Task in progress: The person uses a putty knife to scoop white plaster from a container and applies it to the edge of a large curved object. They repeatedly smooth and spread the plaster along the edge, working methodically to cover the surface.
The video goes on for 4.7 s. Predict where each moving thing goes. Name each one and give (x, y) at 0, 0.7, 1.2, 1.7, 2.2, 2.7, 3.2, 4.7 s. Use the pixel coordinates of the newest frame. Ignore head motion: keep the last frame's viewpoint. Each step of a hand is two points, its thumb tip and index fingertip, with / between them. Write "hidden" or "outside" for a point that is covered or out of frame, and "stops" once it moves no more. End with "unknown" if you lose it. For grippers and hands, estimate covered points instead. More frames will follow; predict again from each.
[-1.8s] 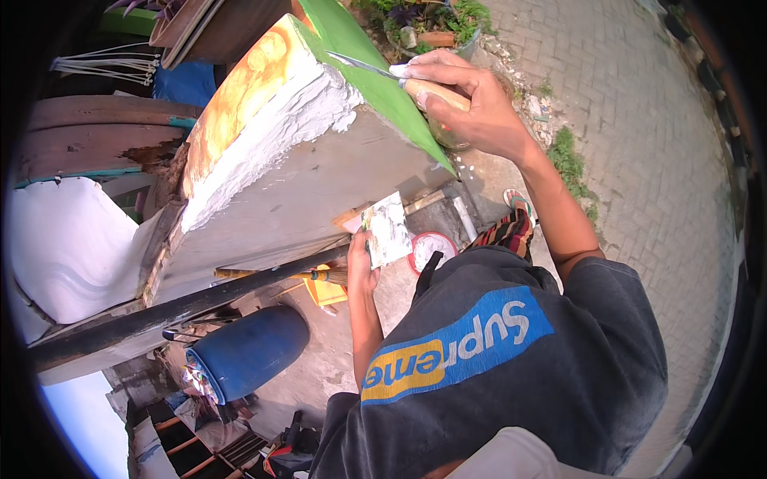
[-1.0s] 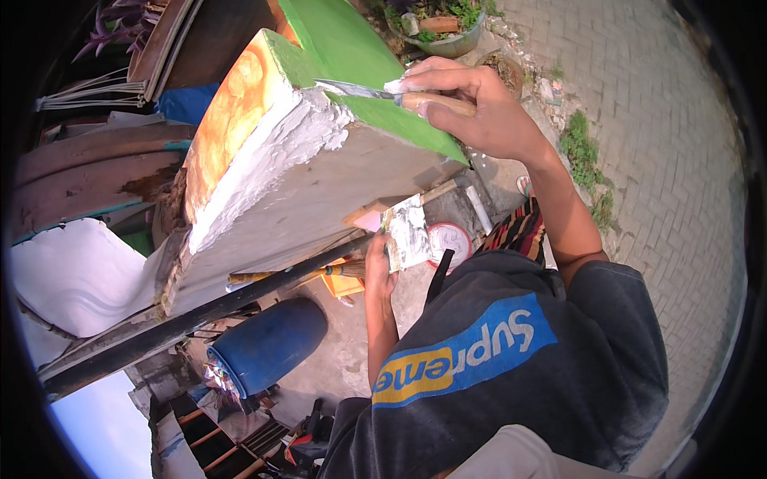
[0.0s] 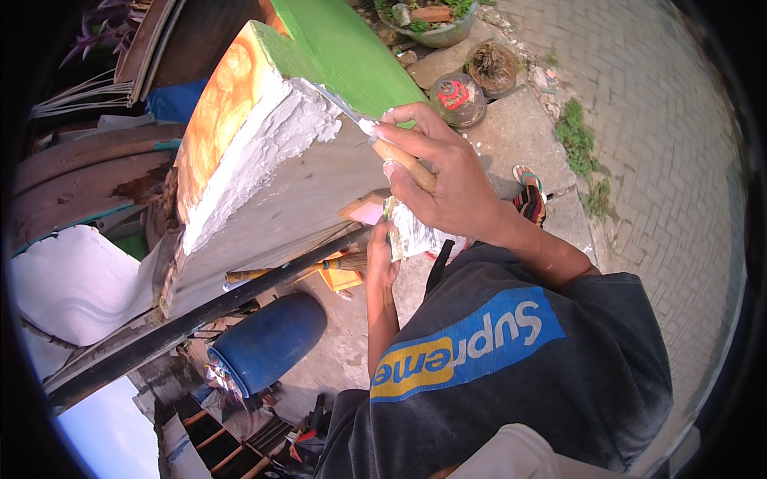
putty knife with wooden handle: (373, 139) (339, 155) (325, 151) (363, 124) (346, 122) (341, 133) (448, 148) (367, 108)
plaster-smeared flat palette sheet: (411, 232) (406, 253) (414, 251) (415, 226) (417, 223) (418, 234) (387, 222) (379, 255)
left hand: (387, 220)/(398, 210) (384, 222)/(395, 214) (393, 219)/(402, 209) (395, 221)/(407, 212) (396, 221)/(407, 211) (394, 219)/(404, 209) (367, 223)/(383, 210) (363, 262)/(366, 251)
right hand: (390, 169)/(378, 133) (345, 217)/(341, 149) (344, 215)/(331, 147) (387, 174)/(369, 118) (384, 172)/(348, 114) (379, 186)/(345, 127) (482, 183)/(451, 153) (393, 107)/(374, 93)

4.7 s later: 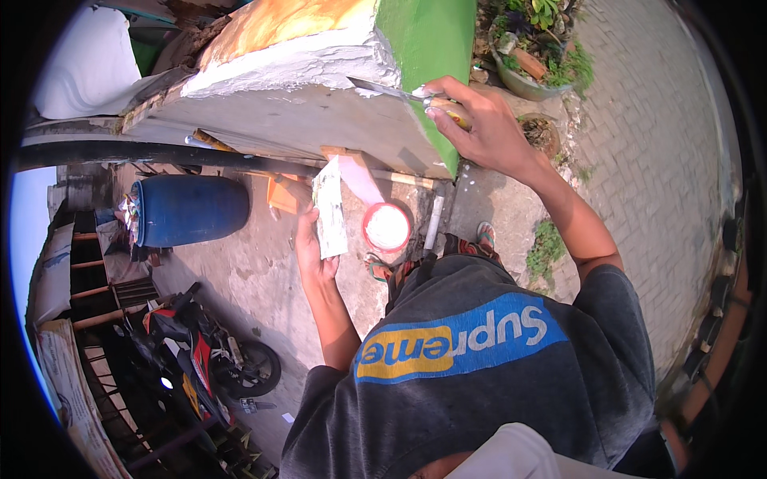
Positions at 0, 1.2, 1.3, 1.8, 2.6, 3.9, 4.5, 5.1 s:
putty knife with wooden handle: (416, 98) (458, 108) (451, 91) (447, 41) (466, 30) (422, 154) (447, 170) (408, 175)
plaster-smeared flat palette sheet: (330, 208) (341, 213) (342, 206) (344, 208) (351, 204) (382, 179) (364, 167) (371, 176)
left hand: (313, 205)/(322, 198) (323, 209)/(335, 203) (324, 203)/(337, 195) (326, 210)/(336, 193) (335, 207)/(346, 192) (363, 161)/(377, 155) (344, 167)/(357, 156) (354, 174)/(368, 168)
right hand: (435, 115)/(431, 92) (476, 114)/(467, 92) (475, 106)/(466, 85) (471, 50)/(457, 29) (485, 37)/(471, 22) (450, 148)/(436, 147) (471, 161)/(461, 169) (426, 168)/(416, 173)

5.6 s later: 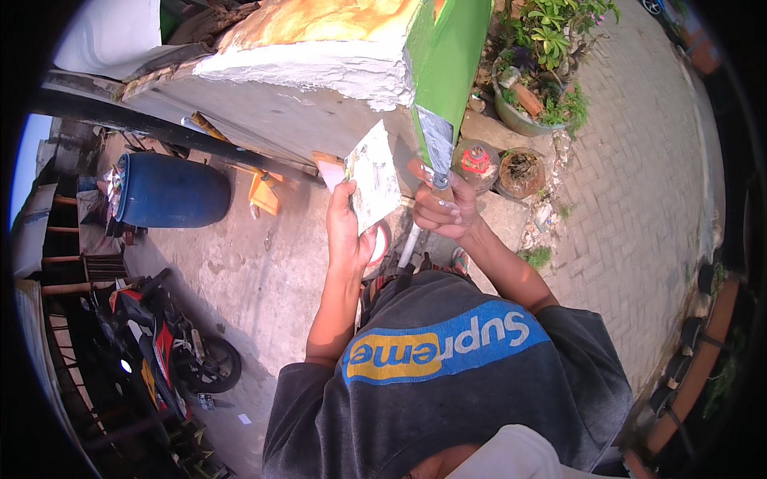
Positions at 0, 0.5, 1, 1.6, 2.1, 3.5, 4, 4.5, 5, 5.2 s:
putty knife with wooden handle: (439, 165) (457, 180) (414, 192) (522, 91) (404, 125) (397, 121) (405, 132) (415, 140) (405, 150) (405, 163)
plaster-smeared flat palette sheet: (373, 177) (362, 173) (379, 177) (307, 195) (257, 199) (275, 183) (288, 179) (293, 182) (295, 181) (300, 178)
left hand: (350, 178)/(367, 171) (340, 177)/(356, 170) (356, 181)/(370, 173) (300, 200)/(305, 197) (249, 207)/(255, 207) (266, 187)/(274, 183) (281, 186)/(289, 182) (285, 186)/(291, 186) (286, 184)/(293, 181) (289, 183)/(297, 180)
right hand: (451, 168)/(428, 180) (464, 177)/(447, 185) (427, 184)/(420, 188) (529, 107)/(534, 82) (392, 149)/(419, 113) (392, 136)/(405, 101) (401, 151)/(409, 118) (421, 151)/(425, 118) (406, 164)/(414, 130) (408, 175)/(416, 144)

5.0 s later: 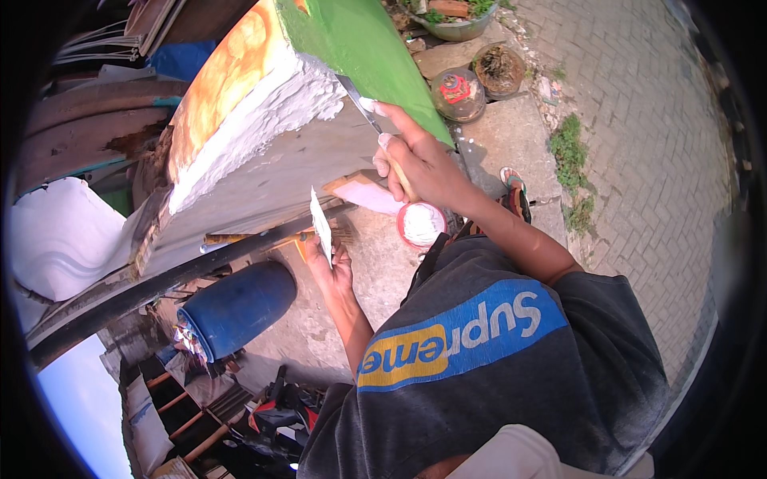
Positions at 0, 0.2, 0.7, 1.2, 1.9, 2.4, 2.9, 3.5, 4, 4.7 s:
putty knife with wooden handle: (378, 132) (388, 142) (427, 156) (448, 184) (463, 179) (451, 190) (430, 137) (413, 41) (388, 31) (393, 54)
plaster-smeared flat palette sheet: (321, 226) (323, 221) (352, 219) (395, 247) (415, 245) (413, 232) (394, 183) (405, 161) (398, 151) (404, 137)
left hand: (316, 235)/(320, 228) (317, 231)/(321, 224) (330, 223)/(338, 209) (380, 228)/(389, 212) (405, 221)/(421, 204) (402, 212)/(417, 205) (371, 176)/(381, 164) (371, 161)/(375, 147) (357, 155)/(363, 140) (367, 143)/(366, 135)
right hand: (388, 142)/(372, 110) (398, 150)/(384, 119) (441, 172)/(419, 140) (456, 178)/(450, 166) (465, 169)/(463, 165) (454, 183)/(455, 179) (446, 139)/(428, 128) (428, 33)/(422, 39) (400, 22)/(406, 28) (409, 42)/(406, 40)

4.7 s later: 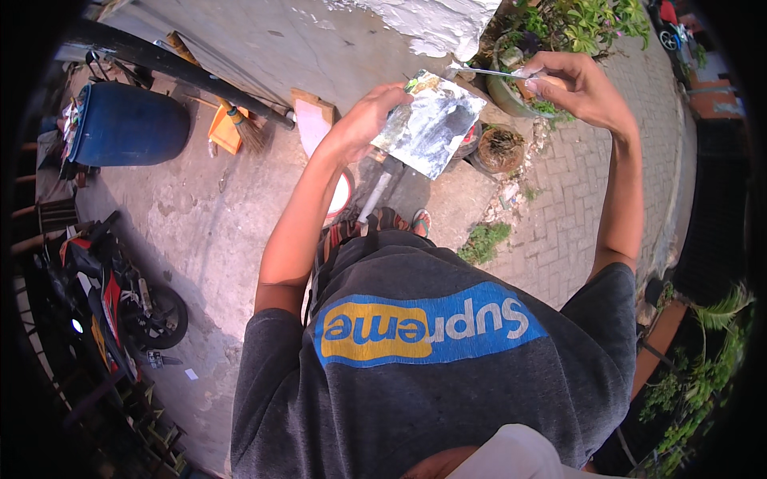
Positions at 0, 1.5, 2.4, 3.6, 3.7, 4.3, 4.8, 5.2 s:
putty knife with wooden handle: (509, 75) (501, 83) (532, 53) (520, 45) (524, 41) (520, 38) (508, 33) (543, 47)
plaster-smeared flat palette sheet: (428, 123) (427, 131) (426, 134) (421, 145) stops
left hand: (403, 97)/(400, 89) (404, 101)/(407, 100) (405, 107)/(407, 102) (403, 118)/(413, 116) stops
right hand: (532, 86)/(528, 81) (522, 96)/(519, 86) (543, 72)/(537, 64) (539, 61)/(544, 53) (544, 55)/(547, 48) (537, 51)/(550, 53) (528, 41)/(534, 40) (561, 60)/(562, 59)

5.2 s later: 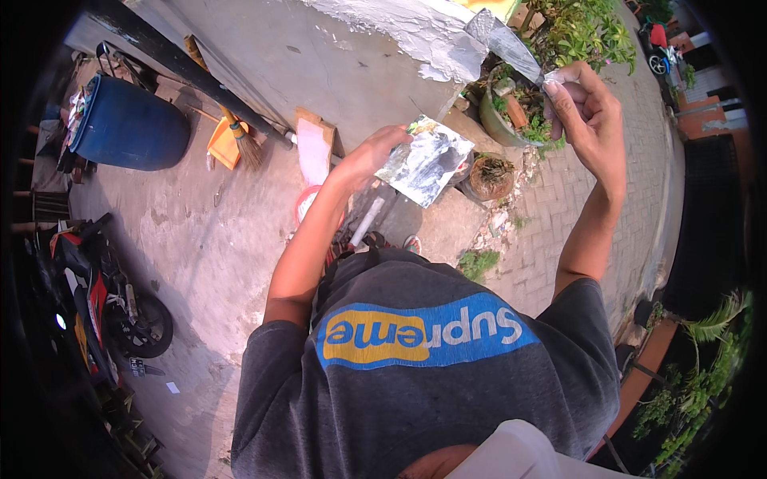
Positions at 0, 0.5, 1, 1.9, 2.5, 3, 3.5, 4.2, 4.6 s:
putty knife with wooden handle: (536, 74) (554, 89) (512, 67) (503, 76) (537, 91) (527, 85) (487, 150) (488, 183) (442, 140)
plaster-smeared flat palette sheet: (424, 160) (426, 164) (422, 162) (424, 165) (422, 161) (419, 162) (408, 155) (387, 143) (392, 164)
left hand: (410, 135)/(417, 134) (411, 138)/(411, 134) (407, 138)/(413, 136) (409, 141)/(421, 147) (406, 136)/(414, 139) (404, 137)/(408, 135) (392, 130)/(404, 119) (362, 126)/(385, 110) (383, 124)/(400, 121)
right hand: (550, 85)/(552, 84) (557, 96)/(555, 98) (528, 77)/(529, 76) (521, 84)/(529, 87) (547, 101)/(547, 101) (541, 98)/(541, 92) (503, 160)/(500, 151) (501, 181)/(499, 188) (461, 151)/(446, 156)

